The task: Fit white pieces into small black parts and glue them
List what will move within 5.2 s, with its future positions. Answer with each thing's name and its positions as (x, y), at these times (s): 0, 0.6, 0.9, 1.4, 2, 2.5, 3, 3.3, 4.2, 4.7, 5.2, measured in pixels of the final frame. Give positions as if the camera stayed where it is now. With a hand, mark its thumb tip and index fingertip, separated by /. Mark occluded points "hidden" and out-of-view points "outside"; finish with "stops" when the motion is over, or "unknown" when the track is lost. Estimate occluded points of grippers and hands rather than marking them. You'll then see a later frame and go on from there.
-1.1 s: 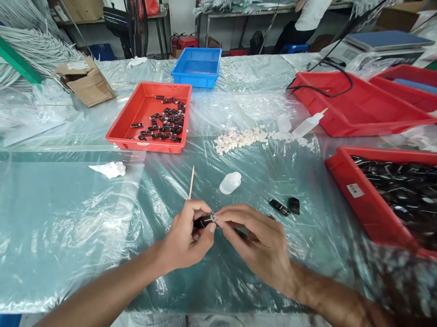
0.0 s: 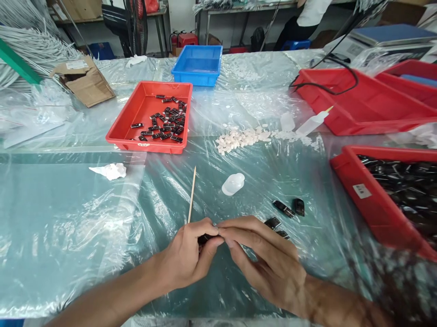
small black plastic part: (283, 208) (283, 208) (283, 208) (283, 208) (280, 189) (286, 168) (281, 181) (276, 184) (236, 226) (219, 200) (204, 188)
translucent glue squeeze bottle: (233, 184) (233, 184) (233, 184) (233, 184) (233, 184) (233, 184) (233, 184) (233, 184) (233, 184) (232, 181) (244, 191)
left hand: (220, 243)/(223, 235) (181, 189)/(173, 186) (178, 180)/(166, 176) unknown
right hand: (232, 241)/(216, 236) (303, 140)/(288, 137) (286, 136)/(287, 135) (281, 138)/(282, 135) (274, 195)/(277, 192) (279, 177)/(272, 165) (272, 191)/(270, 180) (271, 196)/(264, 182) (240, 246)/(230, 219) (232, 191)/(229, 177) (245, 199)/(236, 183)

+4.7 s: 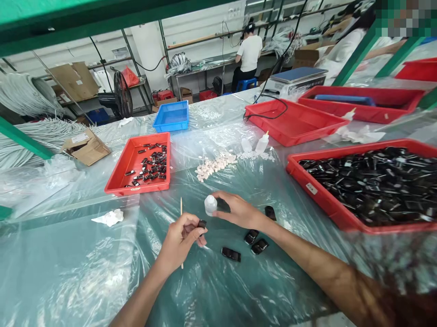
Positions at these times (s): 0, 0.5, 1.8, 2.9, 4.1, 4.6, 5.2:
small black plastic part: (201, 224) (186, 216) (191, 220) (186, 224) (192, 223) (187, 216) (188, 217)
translucent glue squeeze bottle: (211, 205) (215, 212) (217, 222) (218, 220) (223, 194) (212, 204) (212, 204)
left hand: (204, 226)/(200, 228) (187, 217)/(190, 212) (189, 219)/(195, 217) (192, 223)/(192, 221) (193, 223)/(193, 224) (188, 218)/(191, 216) (190, 218)/(193, 217)
right hand: (212, 214)/(209, 202) (219, 219)/(208, 208) (221, 228)/(206, 221) (219, 227)/(208, 213) (221, 202)/(214, 189) (216, 186)/(215, 179) (217, 154)/(218, 150)

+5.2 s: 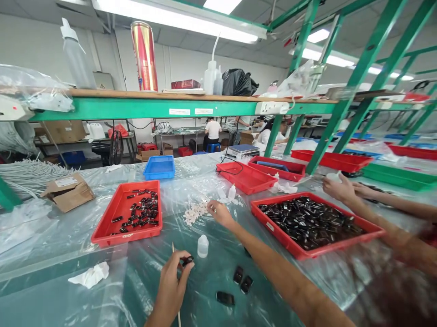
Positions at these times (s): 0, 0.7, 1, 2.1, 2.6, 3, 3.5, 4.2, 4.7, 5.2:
small black plastic part: (186, 261) (196, 269) (196, 272) (184, 272) (189, 277) (198, 281) (200, 285) hidden hidden hidden
tiny white insert piece: hidden (203, 261) (202, 264) hidden (195, 275) hidden hidden hidden hidden hidden
tiny white insert piece: hidden hidden hidden hidden (210, 265) (205, 274) (206, 279) hidden hidden hidden
left hand: (190, 260)/(191, 260) (201, 271)/(201, 269) (204, 270)/(204, 273) (191, 268)/(189, 280) (192, 277)/(190, 277) (203, 286)/(200, 281) (204, 291)/(203, 286) (204, 295)/(207, 288) (166, 253)/(161, 257) (159, 213)/(152, 212)
right hand: (207, 201)/(207, 197) (204, 266)/(204, 264) (205, 269)/(203, 267) (227, 202)/(228, 201) (210, 264)/(212, 270) (206, 268)/(209, 280) (205, 274)/(210, 285) (205, 278)/(210, 280) (230, 211)/(233, 214) (230, 210)/(234, 212)

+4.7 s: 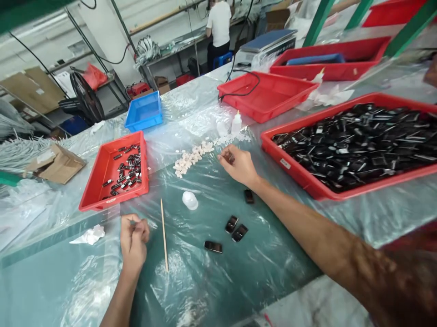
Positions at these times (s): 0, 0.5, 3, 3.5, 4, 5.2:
small black plastic part: (213, 246) (213, 246) (183, 236) (171, 229) (163, 224) (168, 226)
translucent glue squeeze bottle: (190, 201) (190, 201) (190, 201) (190, 201) (187, 206) (188, 225)
left hand: (142, 219)/(138, 224) (124, 180)/(118, 180) (173, 233)/(172, 215) (162, 224)/(166, 210) (158, 218)/(167, 212) (168, 227)/(172, 224)
right hand: (220, 155)/(224, 159) (224, 153)/(228, 155) (187, 250)/(192, 241) (195, 198)/(206, 192) (186, 212)/(191, 202) (191, 228)/(170, 221)

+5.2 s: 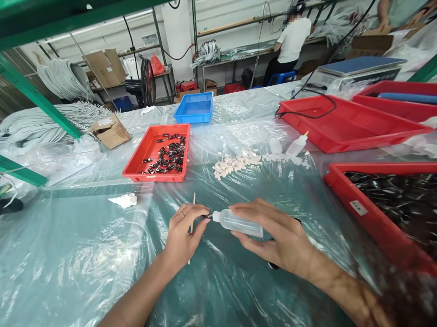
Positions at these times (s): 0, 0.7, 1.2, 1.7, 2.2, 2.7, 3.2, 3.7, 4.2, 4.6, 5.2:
translucent glue squeeze bottle: (239, 223) (238, 232) (248, 219) (241, 226) (241, 228) (240, 232) (242, 228) (241, 227) (247, 194) (234, 201) (233, 202)
left hand: (207, 217)/(213, 216) (209, 221)/(215, 220) (213, 225)/(210, 221) (203, 221)/(212, 205) (204, 219)/(210, 213) (203, 219)/(211, 219) (204, 219)/(214, 221) (205, 218)/(214, 221) (209, 220)/(212, 219) stops
right hand: (237, 228)/(227, 212) (242, 240)/(222, 234) (241, 226)/(241, 209) (234, 234)/(234, 214) (235, 235)/(234, 222) (236, 238)/(228, 220) (235, 237)/(231, 221) (236, 234)/(228, 220) (243, 202)/(244, 184) (234, 206)/(234, 186) (246, 159)/(250, 154)

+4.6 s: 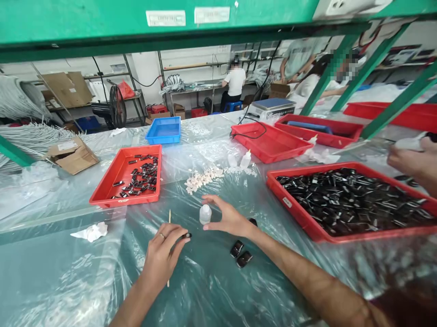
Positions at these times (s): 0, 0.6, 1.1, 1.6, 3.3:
small black plastic part: (186, 235) (185, 236) (188, 241) (189, 247) (181, 254)
left hand: (184, 236)/(190, 233) (184, 239)/(190, 236) (189, 246)/(192, 241) (192, 250)/(195, 249) (188, 252)/(189, 250)
right hand: (205, 218)/(204, 200) (212, 175)/(215, 170) (198, 239)/(196, 241) (196, 248)/(194, 249) (238, 180)/(242, 177)

